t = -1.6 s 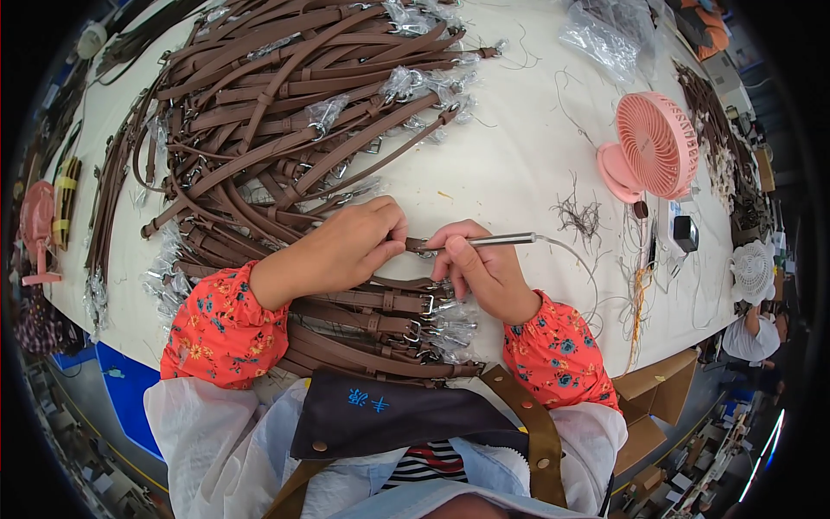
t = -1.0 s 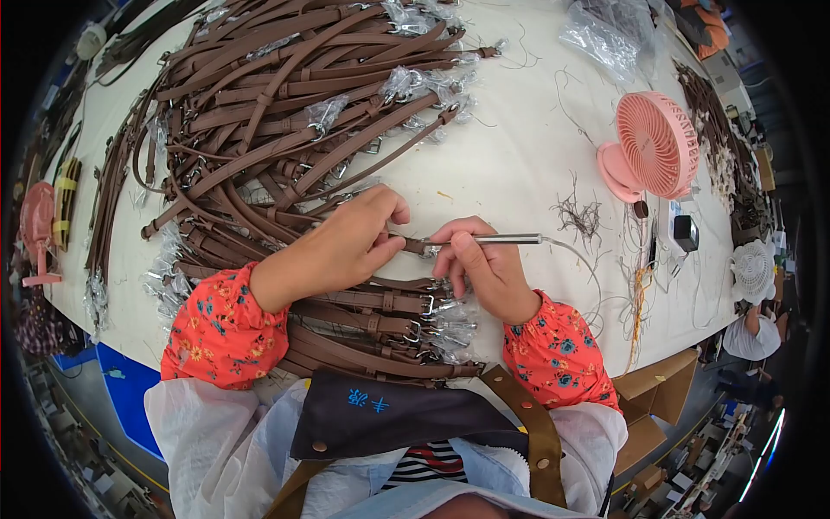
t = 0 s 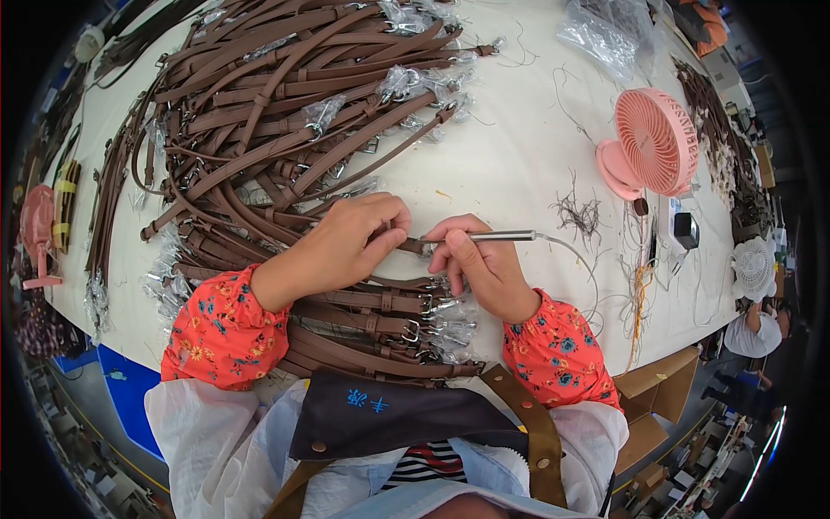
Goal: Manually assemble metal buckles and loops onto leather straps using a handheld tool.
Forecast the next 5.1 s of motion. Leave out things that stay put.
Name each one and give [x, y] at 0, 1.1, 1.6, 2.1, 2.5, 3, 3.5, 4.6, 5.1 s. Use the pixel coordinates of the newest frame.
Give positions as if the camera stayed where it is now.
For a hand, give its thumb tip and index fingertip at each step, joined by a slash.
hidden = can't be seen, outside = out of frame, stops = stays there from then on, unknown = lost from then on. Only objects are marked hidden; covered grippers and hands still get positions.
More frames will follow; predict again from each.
corded silver pen-shaped tool: [488, 236] [469, 271] [510, 241] [505, 221] [492, 234] [489, 234] [491, 234] [493, 231] [500, 228]
brown leather strap with silver clasp: [266, 223] [308, 253] hidden hidden hidden hidden hidden hidden hidden
left hand: [401, 235]/[399, 228] [324, 217]/[318, 206] [407, 254]/[407, 230] [419, 259]/[423, 248] [404, 240]/[397, 237] [406, 243]/[399, 238] [403, 256]/[404, 242] [402, 268]/[397, 252] [394, 250]/[386, 236]
right hand: [453, 233]/[433, 238] [440, 274]/[423, 262] [492, 235]/[475, 206] [491, 212]/[467, 194] [470, 224]/[445, 238] [464, 226]/[441, 241] [466, 226]/[443, 241] [472, 222]/[446, 232] [484, 220]/[458, 214]

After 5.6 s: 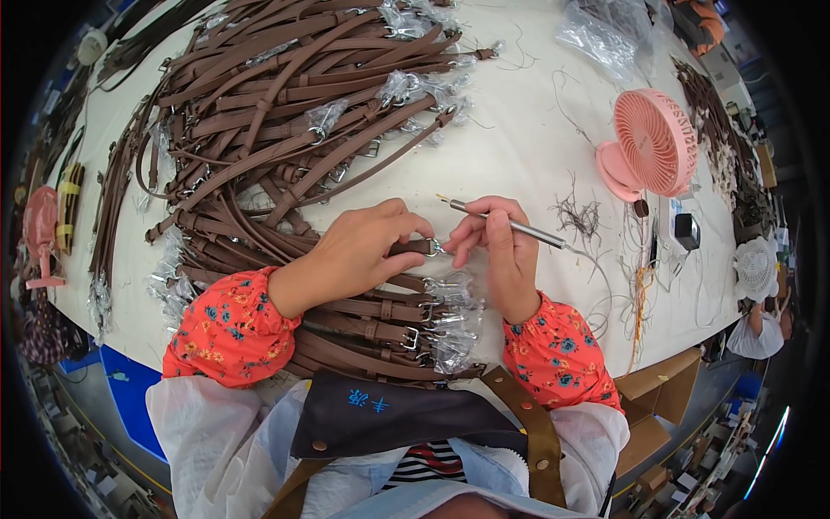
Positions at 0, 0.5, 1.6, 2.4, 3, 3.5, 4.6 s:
corded silver pen-shaped tool: [507, 223] [498, 227] [485, 235] [486, 235] [491, 233] [492, 231] [484, 234]
left hand: [416, 261]/[428, 236] [402, 250]/[397, 247] [400, 264]/[393, 257] [399, 261]/[395, 250] [403, 260]/[402, 247] [402, 262]/[398, 252] [401, 251]/[393, 240]
right hand: [495, 212]/[468, 208] [484, 216]/[454, 229] [465, 226]/[440, 244] [465, 226]/[441, 251] [472, 222]/[446, 240] [474, 222]/[445, 242] [463, 225]/[438, 249]

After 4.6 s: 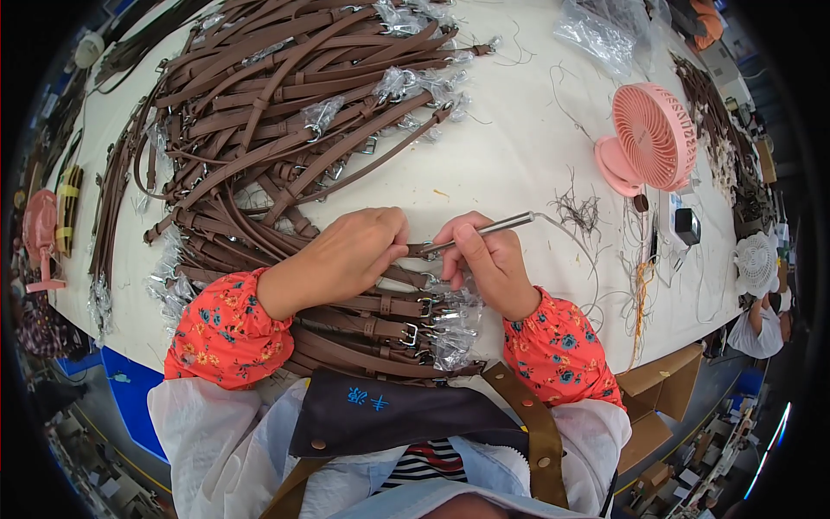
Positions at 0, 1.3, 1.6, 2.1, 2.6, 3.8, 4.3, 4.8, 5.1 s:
corded silver pen-shaped tool: [482, 231] [491, 234] [470, 231] [466, 238] [463, 236] [513, 214] [519, 210] [491, 222] [489, 226]
brown leather strap with silver clasp: [344, 182] [347, 222] [344, 217] [301, 209] [292, 215] [297, 217] stops
left hand: [400, 249]/[391, 238] [387, 231]/[398, 220] [377, 223]/[372, 218] [317, 199]/[309, 183] [408, 253]/[415, 230] [401, 251]/[411, 235] [413, 255]/[419, 249] [413, 238]/[409, 230] [413, 240]/[408, 233]
right hand: [462, 222]/[437, 246] [463, 225]/[459, 211] [455, 230]/[442, 212] [442, 238]/[437, 218] [441, 237]/[436, 218] [493, 206]/[470, 196] [507, 197]/[477, 191] [467, 216]/[449, 248] [464, 220]/[447, 251]

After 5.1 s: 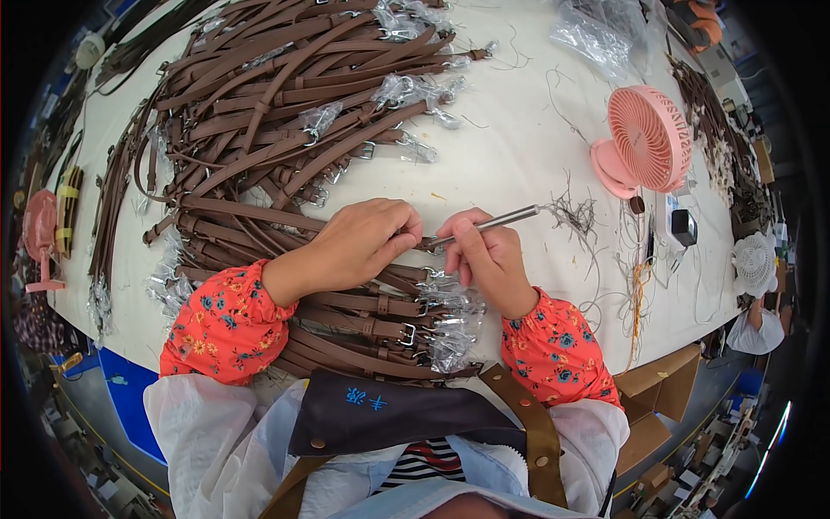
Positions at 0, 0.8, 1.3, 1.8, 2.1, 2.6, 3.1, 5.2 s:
corded silver pen-shaped tool: [485, 226] [494, 225] [488, 218] [487, 220] [495, 226] [459, 251] [466, 248] [447, 240]
wide dark strap with gold clasp: hidden [54, 327] [146, 311] [174, 413] [179, 460] [183, 424] [240, 377] [227, 328]
left hand: [410, 240]/[405, 233] [407, 219]/[405, 207] [233, 270]/[210, 274] [209, 287]/[193, 266] [262, 245]/[246, 219] [395, 221]/[388, 212] [270, 292]/[261, 262] [357, 259]/[354, 260]
right hand: [460, 220]/[443, 251] [476, 216]/[458, 210] [466, 204]/[453, 198] [463, 210]/[452, 206] [468, 215]/[456, 205] [421, 262]/[428, 249] [431, 251]/[437, 246] [421, 238]/[402, 254]

